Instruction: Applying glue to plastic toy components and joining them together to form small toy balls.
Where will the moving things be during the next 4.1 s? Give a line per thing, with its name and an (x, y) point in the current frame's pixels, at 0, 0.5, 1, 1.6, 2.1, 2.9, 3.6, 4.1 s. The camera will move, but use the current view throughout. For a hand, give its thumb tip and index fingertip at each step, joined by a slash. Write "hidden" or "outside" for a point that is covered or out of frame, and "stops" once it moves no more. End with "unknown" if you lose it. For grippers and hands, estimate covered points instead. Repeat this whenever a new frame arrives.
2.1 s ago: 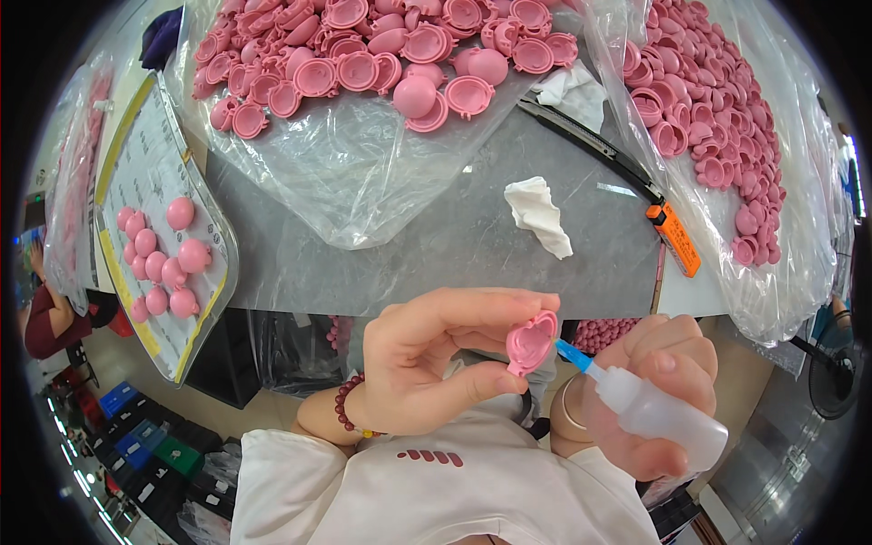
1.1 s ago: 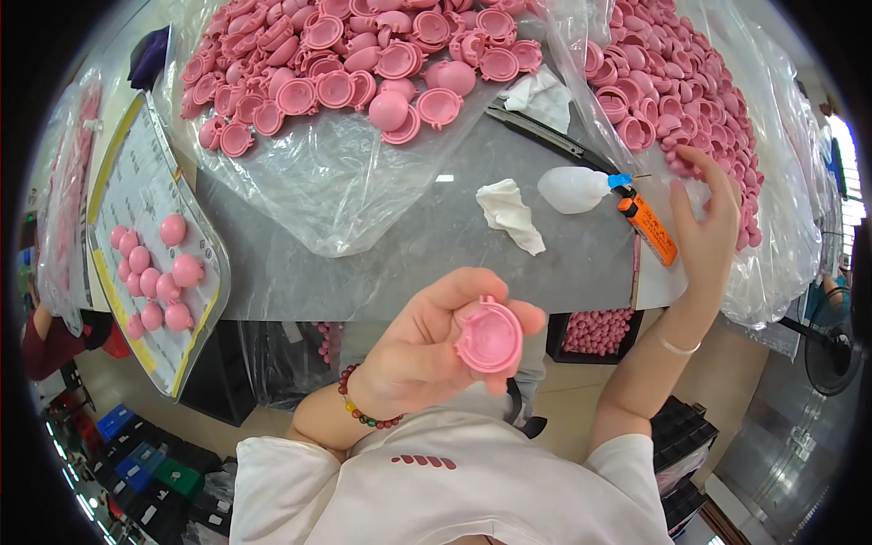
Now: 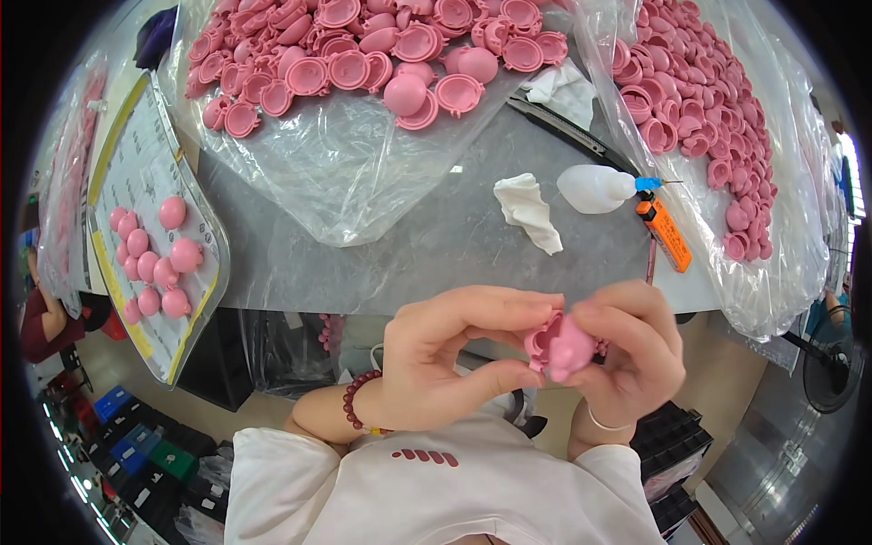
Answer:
glue bottle with blue nozzle: (601, 189) (601, 189) (601, 189) (674, 290) (674, 322) (623, 357) (637, 428) (649, 413)
pink rimmed half shell: (544, 346) (535, 345) (523, 361) hidden hidden (168, 246) stops
pink half shell with nubs: (572, 346) (539, 334) (514, 360) hidden hidden (168, 249) stops
pink rimmed half shell: (405, 94) (405, 94) (405, 94) (405, 94) (385, 130) (509, 348) (522, 331) (522, 337)
left hand: (530, 378)/(537, 309) (537, 395)/(543, 294) (523, 414)/(521, 330) (182, 201)/(157, 182) (388, 154)/(401, 109) (508, 423)/(526, 311) (510, 377)/(509, 291) (509, 390)/(510, 301)
right hand: (551, 365)/(587, 309) (530, 359)/(560, 344) (613, 232)/(671, 176) (680, 301)/(670, 256) (674, 337)/(667, 282) (629, 429)/(598, 332) (621, 507)/(616, 374) (648, 492)/(632, 355)

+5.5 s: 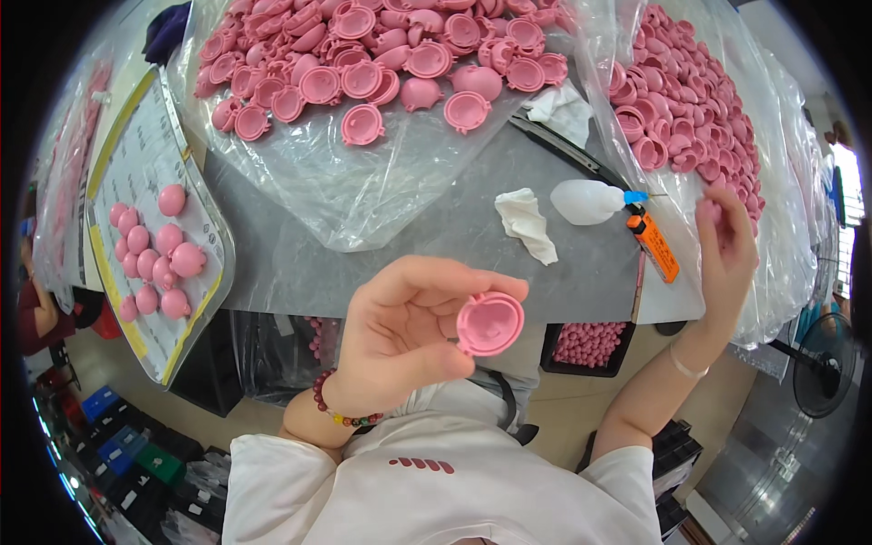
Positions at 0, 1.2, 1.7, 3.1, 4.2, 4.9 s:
glue bottle with blue nozzle: (591, 202) (591, 202) (591, 202) (596, 228) (641, 269) (583, 355)
pink rimmed half shell: (489, 323) (525, 349) (509, 328) (348, 323) hidden (187, 292)
pink half shell with nubs: (713, 211) (518, 346) (516, 330) (357, 329) hidden (190, 294)
pink rimmed half shell: (361, 125) (361, 125) (361, 125) (361, 125) (361, 125) (503, 309)
left hand: (461, 377)/(477, 270) (522, 393)/(531, 310) (503, 377)/(506, 297) (322, 384)/(365, 279) (253, 211)/(231, 171) (491, 343)/(512, 332)
right hand: (703, 219)/(708, 204) (530, 363)/(543, 350) (613, 233)/(663, 190) (588, 225)/(588, 199) (629, 275)/(624, 229) (600, 377)/(553, 312)

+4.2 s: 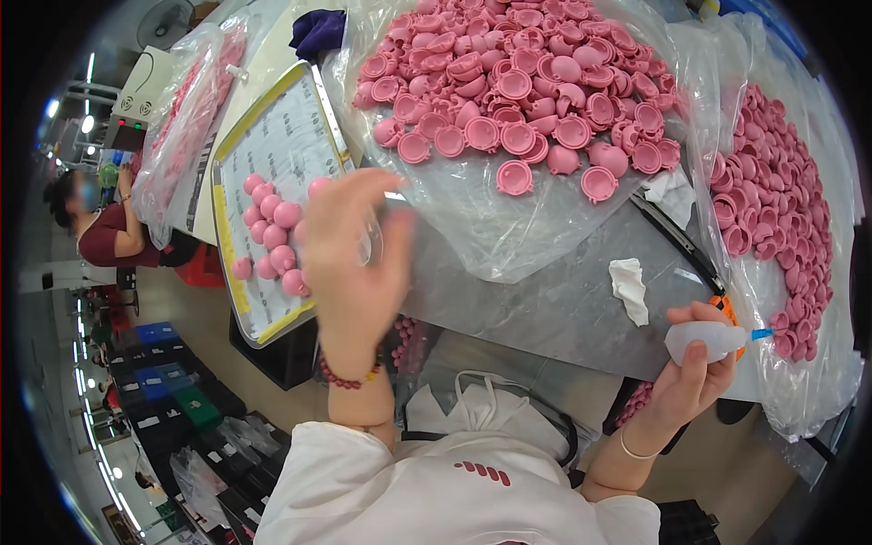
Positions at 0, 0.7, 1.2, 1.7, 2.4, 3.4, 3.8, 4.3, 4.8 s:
glue bottle with blue nozzle: (707, 341) (649, 400) (708, 412) (671, 438) (679, 434) (680, 277) stops
pink rimmed half shell: (514, 178) (603, 351) (591, 364) (591, 363) (587, 369) (600, 379) (582, 364) (582, 358) (607, 389)
pink half shell with nubs: hidden hidden hidden hidden hidden hidden (775, 273) (679, 329) (621, 386)
left hand: (402, 227)/(391, 189) (578, 381)/(599, 373) (571, 393)/(588, 321) (574, 398)/(584, 329) (570, 398)/(589, 342) (569, 409)/(591, 345) (562, 395)/(578, 345) (562, 394)/(580, 330) (586, 408)/(608, 364)
right hand: (698, 344)/(702, 304) (657, 422)/(632, 364) (707, 453)/(725, 374) (649, 515)/(660, 399) (658, 511)/(674, 383) (771, 280)/(788, 247) (765, 284)/(773, 262) (683, 350)/(693, 315) (595, 402)/(631, 374)

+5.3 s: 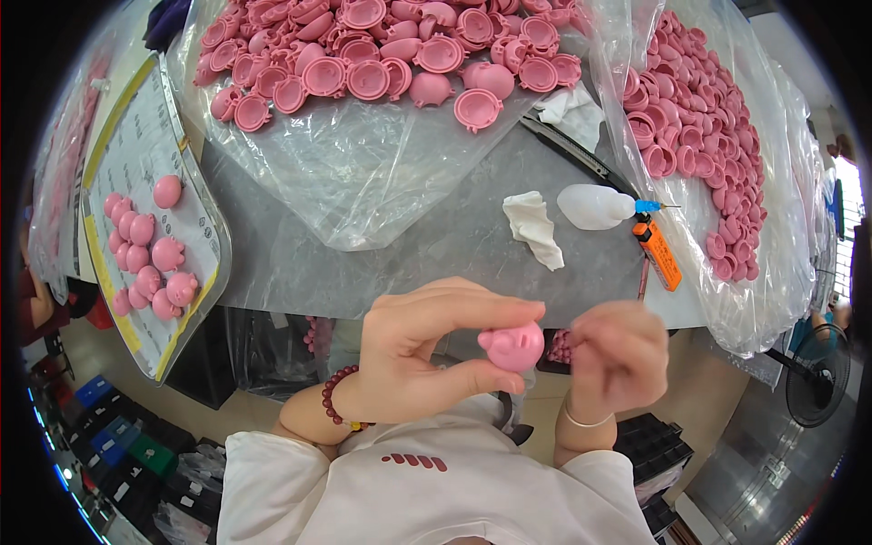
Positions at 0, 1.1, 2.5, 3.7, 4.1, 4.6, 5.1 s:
glue bottle with blue nozzle: (599, 207) (634, 244) (685, 360) (655, 421) (659, 426) (589, 210) (589, 210)
pink rimmed half shell: (516, 346) (171, 228) (138, 229) stops
pink half shell with nubs: (508, 345) (171, 233) (139, 232) stops
pink rimmed half shell: (252, 113) (252, 113) (523, 334) (518, 350) (498, 339) (515, 355) (500, 338)
left hand: (517, 395)/(526, 312) (201, 243)/(179, 214) (497, 373)/(517, 273) (504, 398)/(508, 312) (482, 385)/(472, 288) (482, 381)/(494, 293) (479, 367)/(484, 304)
right hand: (576, 338)/(597, 329) (625, 247)/(628, 216) (688, 399)/(681, 290) (638, 500)/(637, 354) (644, 489)/(647, 371) (625, 225)/(670, 181) (675, 200)/(687, 174)

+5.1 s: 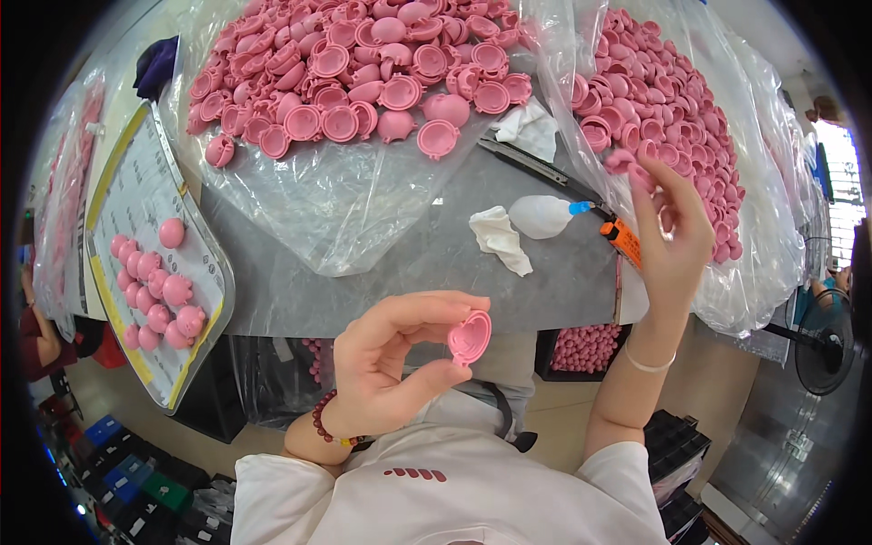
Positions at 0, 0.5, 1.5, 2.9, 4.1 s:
glue bottle with blue nozzle: (544, 215) (544, 215) (544, 215) (576, 258) (561, 206)
crumpled white tissue: (499, 238) (499, 238) (499, 238) (499, 238) (508, 349)
pink rimmed half shell: (470, 338) (468, 336) (509, 354) (474, 373) (461, 354)
pink half shell with nubs: (640, 173) (580, 275) (514, 345) (480, 378) (466, 357)
left hand: (459, 368)/(454, 310) (468, 378)/(451, 293) (506, 389)/(508, 319) (450, 412)/(489, 344) (466, 403)/(454, 327)
right hand: (635, 193)/(645, 166) (577, 290)/(577, 268) (495, 372)/(523, 341) (565, 261)/(570, 234) (522, 358)/(527, 349)

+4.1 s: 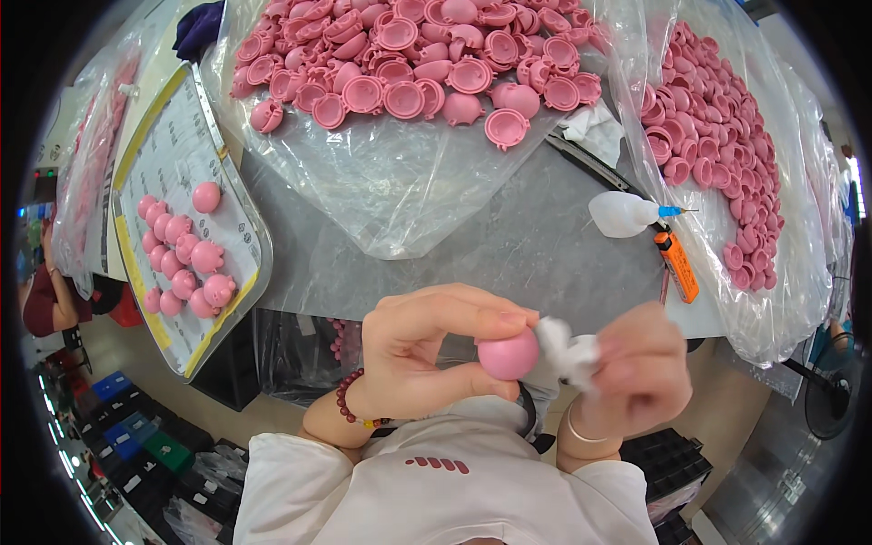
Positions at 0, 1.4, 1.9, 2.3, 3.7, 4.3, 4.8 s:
glue bottle with blue nozzle: (627, 214) (638, 230) (663, 279) (672, 317) (674, 410) (694, 389) (597, 216)
crumpled white tissue: (568, 354) (521, 218) stops
pink rimmed half shell: (507, 352) (197, 225) stops
pink half shell with nubs: (510, 356) (199, 228) stops
pink rimmed half shell: (266, 116) (266, 116) (310, 142) (417, 253) (549, 350) (541, 333) (532, 340)
left hand: (508, 403)/(508, 325) (284, 154)/(271, 104) (326, 157)/(315, 121) (446, 277)/(435, 199) (533, 399)/(537, 315) (506, 372)/(519, 283) (504, 372)/(508, 293)
right hand: (570, 363)/(581, 354) (609, 238)/(630, 216) (645, 280)/(657, 252) (677, 334)/(661, 271) (664, 501)/(664, 352) (676, 433)/(703, 322) (660, 238)/(691, 197)

